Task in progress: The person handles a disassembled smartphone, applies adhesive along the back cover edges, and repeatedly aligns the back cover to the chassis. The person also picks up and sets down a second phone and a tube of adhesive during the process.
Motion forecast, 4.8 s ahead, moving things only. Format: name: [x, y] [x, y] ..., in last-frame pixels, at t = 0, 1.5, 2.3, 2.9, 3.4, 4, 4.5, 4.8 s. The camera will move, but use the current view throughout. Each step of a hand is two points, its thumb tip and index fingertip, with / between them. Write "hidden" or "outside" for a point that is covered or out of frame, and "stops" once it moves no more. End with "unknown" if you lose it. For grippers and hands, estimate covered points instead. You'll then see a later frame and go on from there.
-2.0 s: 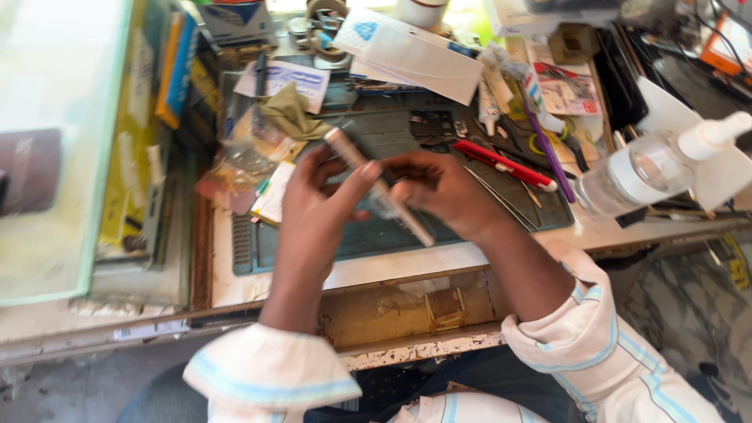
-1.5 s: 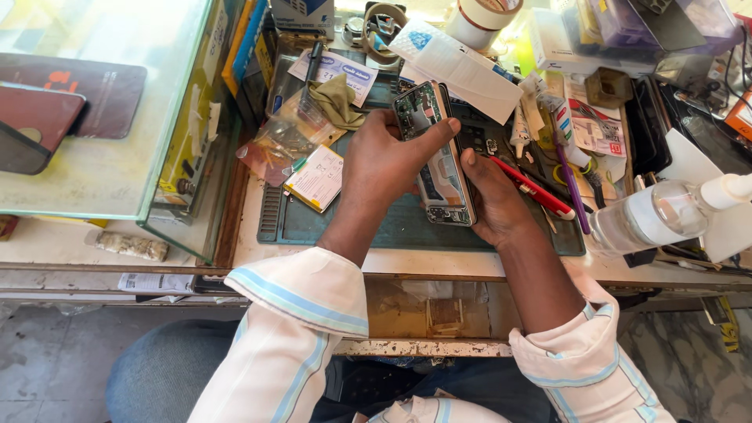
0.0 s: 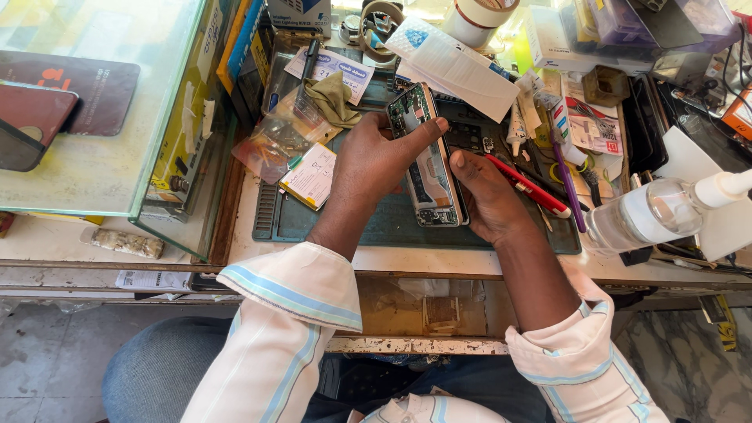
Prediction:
phone chassis with pale rim: [425, 156] [394, 171] [401, 175] [400, 173] [399, 174] [405, 177] [390, 167] [369, 161]
phone screen panel with black front and silver back: [454, 170] [428, 158] [425, 159] [422, 164] [422, 162] [412, 171] [396, 163] [376, 150]
left hand: [443, 125]/[404, 135] [393, 152]/[388, 118] [404, 151]/[398, 117] [401, 146]/[397, 118] [402, 149]/[398, 121] [399, 156]/[390, 120] [375, 141]/[372, 118] [322, 125]/[338, 98]
right hand: [459, 151]/[428, 160] [435, 179]/[426, 150] [430, 183]/[425, 154] [423, 186]/[422, 157] [424, 185]/[419, 155] [418, 193]/[414, 158] [434, 190]/[407, 151] [416, 231]/[412, 164]

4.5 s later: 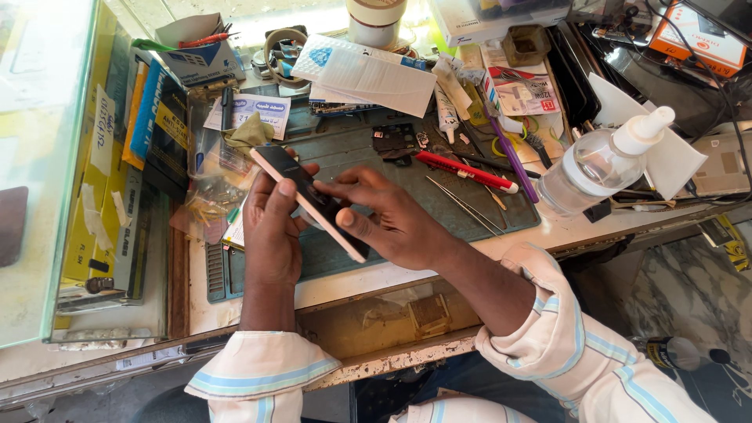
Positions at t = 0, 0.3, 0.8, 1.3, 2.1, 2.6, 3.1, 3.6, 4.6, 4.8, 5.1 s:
phone chassis with pale rim: [308, 206] [281, 210] [277, 218] [278, 216] [286, 221] [286, 217] [286, 222] [318, 212] [329, 209] [332, 198] [331, 191]
phone screen panel with black front and silver back: [313, 200] [284, 197] [282, 207] [281, 205] [285, 208] [288, 207] [286, 209] [319, 209] [331, 214] [337, 205] [339, 200]
left hand: [287, 184]/[288, 158] [228, 188]/[245, 151] [225, 198]/[258, 164] [230, 204]/[242, 168] [244, 212]/[221, 174] [244, 210]/[237, 183] [242, 216]/[227, 180] [311, 249]/[234, 150] [293, 237]/[290, 206] [302, 236]/[277, 202] [298, 230]/[279, 198]
right hand: [340, 224]/[318, 186] [338, 268]/[313, 204] [339, 241]/[307, 203] [340, 247]/[316, 211] [358, 258]/[334, 210] [361, 240]/[333, 207] [375, 230]/[344, 214] [371, 205]/[357, 182] [379, 194]/[378, 178] [382, 187]/[386, 162] [381, 191]/[383, 165]

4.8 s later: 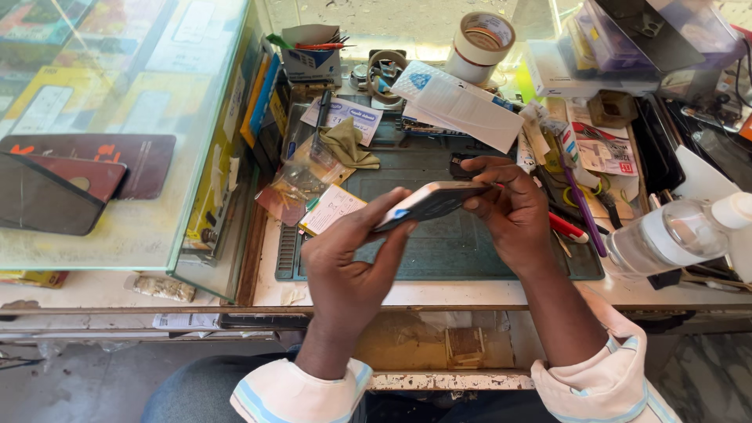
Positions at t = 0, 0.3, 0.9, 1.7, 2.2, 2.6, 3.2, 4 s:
phone chassis with pale rim: [429, 200] [430, 193] [446, 245] [451, 254] [441, 251] [445, 252] [451, 250] [458, 222]
phone screen panel with black front and silver back: [432, 207] [436, 202] hidden hidden hidden hidden hidden [456, 230]
left hand: [407, 225]/[398, 189] [406, 218]/[401, 185] [358, 255]/[380, 231] [371, 260]/[392, 229] [385, 255]/[389, 223] [378, 262]/[392, 226] [383, 261]/[407, 239] [410, 222]/[414, 209]
right hand: [466, 202]/[478, 180] [465, 205]/[473, 182] [502, 241]/[508, 249] [495, 268]/[498, 263] [484, 268]/[491, 257] [488, 265]/[506, 264] [500, 251]/[507, 245] [496, 244]/[504, 223]

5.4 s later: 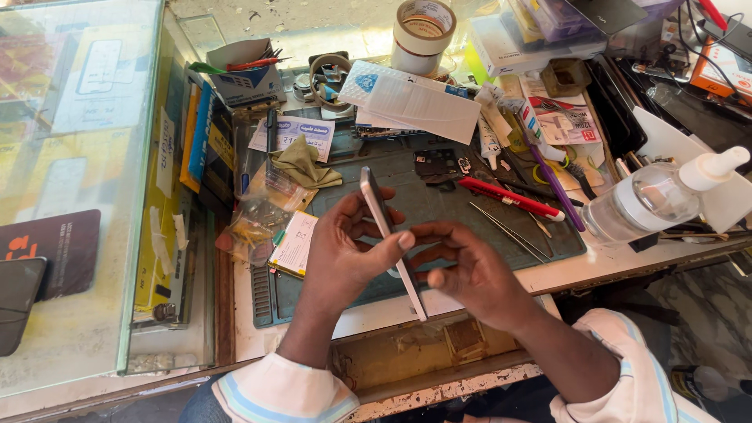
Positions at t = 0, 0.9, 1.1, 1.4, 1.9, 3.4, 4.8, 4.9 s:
phone chassis with pale rim: [392, 243] [413, 227] [403, 228] [388, 220] [348, 215] [382, 219] [413, 245] [412, 245]
phone screen panel with black front and silver back: [398, 240] [434, 231] [433, 227] [425, 221] [448, 181] [416, 98] stops
left hand: [410, 239]/[391, 194] [447, 214]/[404, 206] [440, 214]/[399, 205] [420, 201]/[384, 191] [344, 184]/[353, 163] [384, 226]/[364, 170] [377, 294]/[360, 226] [376, 294]/[359, 223]
right hand: [433, 278]/[416, 233] [441, 270]/[413, 221] [445, 264]/[419, 220] [449, 260]/[425, 217] [493, 181]/[445, 184] [421, 237]/[416, 177] [484, 153]/[506, 137] [481, 157]/[502, 136]

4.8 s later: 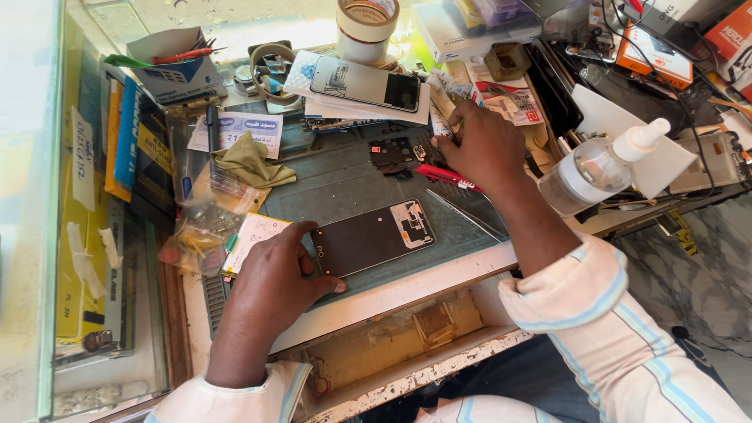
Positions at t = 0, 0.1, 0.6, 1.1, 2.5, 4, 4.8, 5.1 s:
white and red adhesive tube: [441, 121] [440, 121] [470, 111] [341, 226] [302, 223] [305, 212] [309, 215] [335, 229]
small white tube cap: hidden hidden hidden [388, 206] [412, 162] [453, 191] [464, 191] [460, 195]
red utility knife: [452, 179] [452, 179] [452, 179] [452, 179] [452, 179] [452, 179] [458, 163] [467, 175]
metal tweezers: [468, 215] [468, 215] [468, 215] [468, 215] [468, 215] [468, 215] [479, 187] [478, 193]
left hand: [340, 293]/[316, 223] [338, 293]/[315, 221] [309, 266]/[287, 212] [333, 256]/[324, 185] [300, 241]/[298, 204] [317, 228]/[329, 208] [319, 232]/[332, 214] [343, 238]/[356, 203]
right hand: [436, 140]/[455, 123] [433, 144]/[452, 123] [487, 118]/[496, 117] [388, 205]/[395, 196] [413, 176]/[410, 157] [455, 194]/[451, 185] [464, 197]/[467, 185] [398, 260]/[398, 218]

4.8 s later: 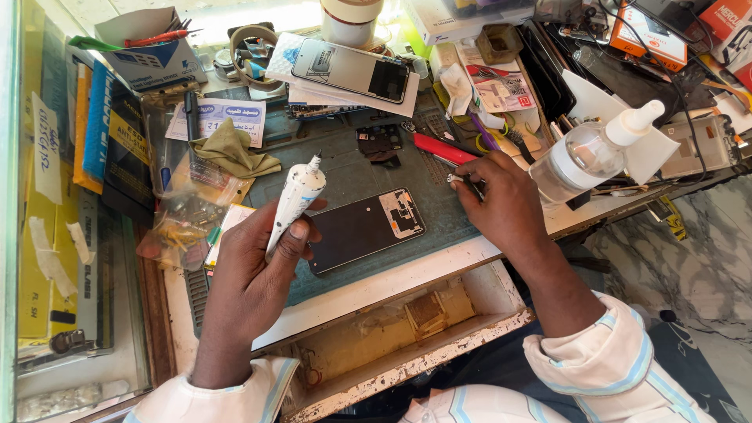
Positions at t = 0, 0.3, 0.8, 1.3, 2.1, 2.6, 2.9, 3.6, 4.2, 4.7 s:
phone chassis with pale rim: [364, 230] [364, 230] [364, 230] [364, 230] [360, 247] [362, 262] [360, 260] [358, 271] stops
white and red adhesive tube: [294, 206] [321, 220] [368, 244] [435, 179] [436, 186] [441, 198] [434, 206] [352, 232] [353, 242] [352, 241]
red utility knife: [449, 149] [458, 161] stops
left hand: [306, 223]/[319, 204] [330, 229]/[344, 192] [379, 259]/[374, 198] [323, 281]/[288, 208] [333, 293]/[295, 236] [350, 322]/[297, 271] [361, 332]/[295, 272] [359, 330]/[293, 288] stops
right hand: [455, 184]/[458, 172] [389, 251]/[388, 207] [398, 278]/[394, 230] [446, 195]/[440, 163] [446, 199]/[437, 181] [455, 206]/[447, 189] [446, 214]/[443, 198] [353, 236]/[352, 230] [351, 251]/[353, 245] [350, 249]/[352, 241]

